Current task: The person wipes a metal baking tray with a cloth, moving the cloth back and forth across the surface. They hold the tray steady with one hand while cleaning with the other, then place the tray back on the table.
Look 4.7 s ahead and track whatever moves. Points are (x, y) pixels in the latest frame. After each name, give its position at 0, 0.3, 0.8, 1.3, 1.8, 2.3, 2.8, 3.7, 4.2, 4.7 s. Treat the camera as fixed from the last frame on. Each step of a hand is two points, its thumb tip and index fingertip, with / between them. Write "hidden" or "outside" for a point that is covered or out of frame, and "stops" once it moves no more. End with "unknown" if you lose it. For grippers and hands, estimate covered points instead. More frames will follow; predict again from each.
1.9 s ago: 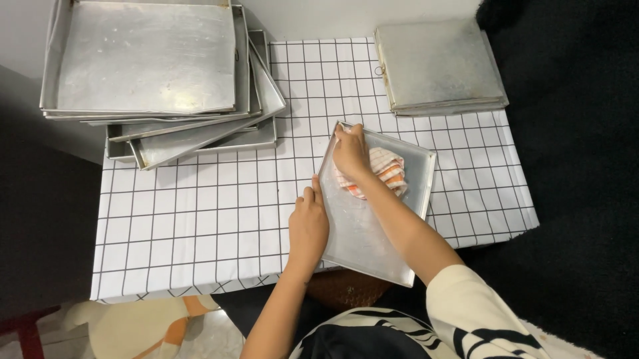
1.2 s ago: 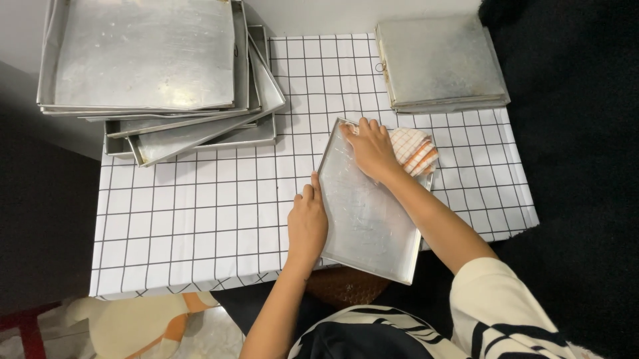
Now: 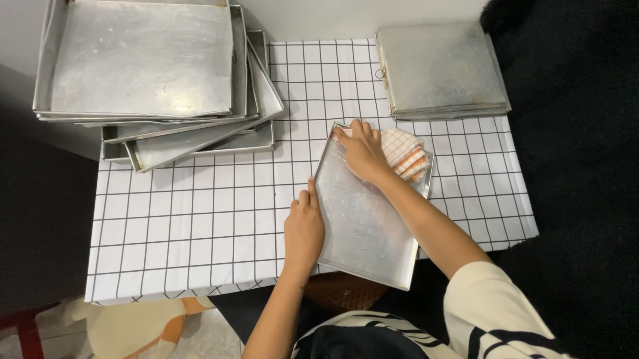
white and orange checked cloth: (395, 153) (398, 148) (401, 139) (396, 140) (404, 145) (425, 158) (401, 131) (403, 132) (406, 130) (411, 130)
right hand: (354, 146)/(336, 135) (351, 145)/(335, 138) (352, 140)/(346, 135) (344, 141)/(336, 131) (355, 143)/(345, 135) (378, 153)/(375, 146) (358, 144)/(358, 140) (360, 144)/(361, 140) (363, 136)/(365, 133) (367, 135)/(363, 129)

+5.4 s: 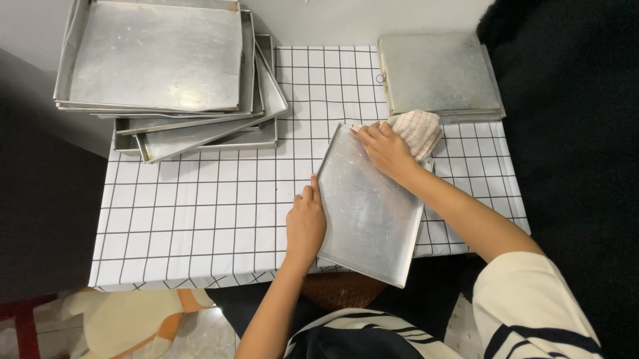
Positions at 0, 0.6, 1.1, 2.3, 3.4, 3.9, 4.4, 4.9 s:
white and orange checked cloth: (411, 134) (404, 130) (406, 136) (398, 148) (382, 176) (371, 211) (383, 179) (397, 148)
left hand: (311, 204)/(312, 180) (311, 204)/(312, 179) (313, 202)/(312, 179) (312, 202)/(313, 178) (309, 202)/(313, 175) (312, 190)/(312, 182) (310, 190)/(311, 184) (312, 197)/(312, 185)
right hand: (368, 142)/(364, 134) (362, 140)/(362, 136) (362, 145)/(363, 141) (350, 145)/(342, 131) (334, 203)/(327, 191) (326, 240)/(316, 235) (332, 173)/(328, 159) (351, 147)/(341, 142)

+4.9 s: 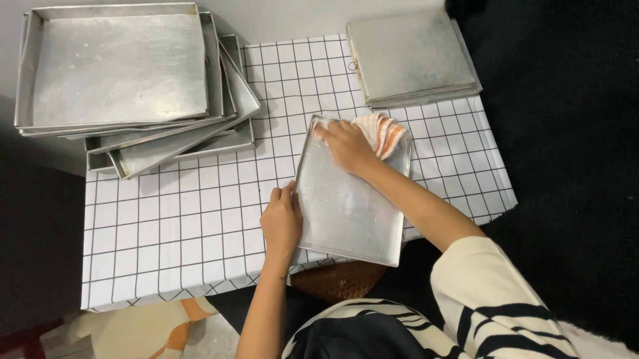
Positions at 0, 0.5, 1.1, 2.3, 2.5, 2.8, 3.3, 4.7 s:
metal baking tray: (352, 190) (351, 191) (349, 187) (338, 170) stops
white and orange checked cloth: (374, 136) (443, 159) (435, 240) (333, 175) (342, 200) (322, 157) (330, 197) (337, 201)
left hand: (293, 195)/(292, 184) (294, 196)/(292, 186) (290, 197)/(288, 187) (282, 197)/(283, 179) (286, 195)/(283, 178) (281, 201)/(282, 180) (284, 195)/(284, 180) (281, 199)/(281, 181)
right hand: (328, 140)/(317, 137) (391, 153)/(395, 156) (383, 253)/(395, 267) (288, 176)/(285, 152) (302, 214)/(291, 198) (286, 152)/(285, 131) (291, 200)/(284, 173) (293, 199)/(290, 190)

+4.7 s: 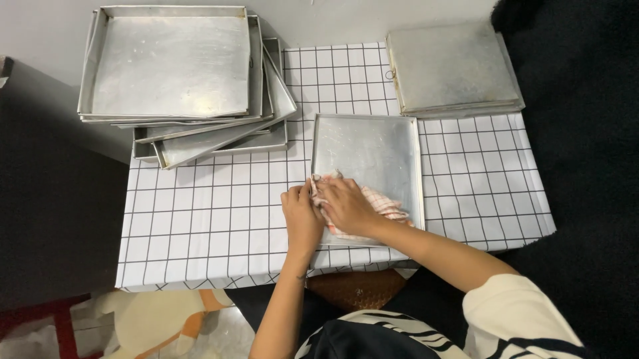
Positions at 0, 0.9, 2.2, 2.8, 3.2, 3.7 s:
white and orange checked cloth: (363, 208) (356, 208) (361, 158) (373, 205) (365, 156) (409, 166)
left hand: (308, 202)/(310, 184) (302, 194)/(290, 183) (313, 203)/(306, 183) stops
right hand: (320, 203)/(318, 194) (311, 203)/(307, 199) (327, 147)/(316, 133) (334, 206)/(331, 175) (328, 155)/(331, 128) (381, 151)/(396, 141)

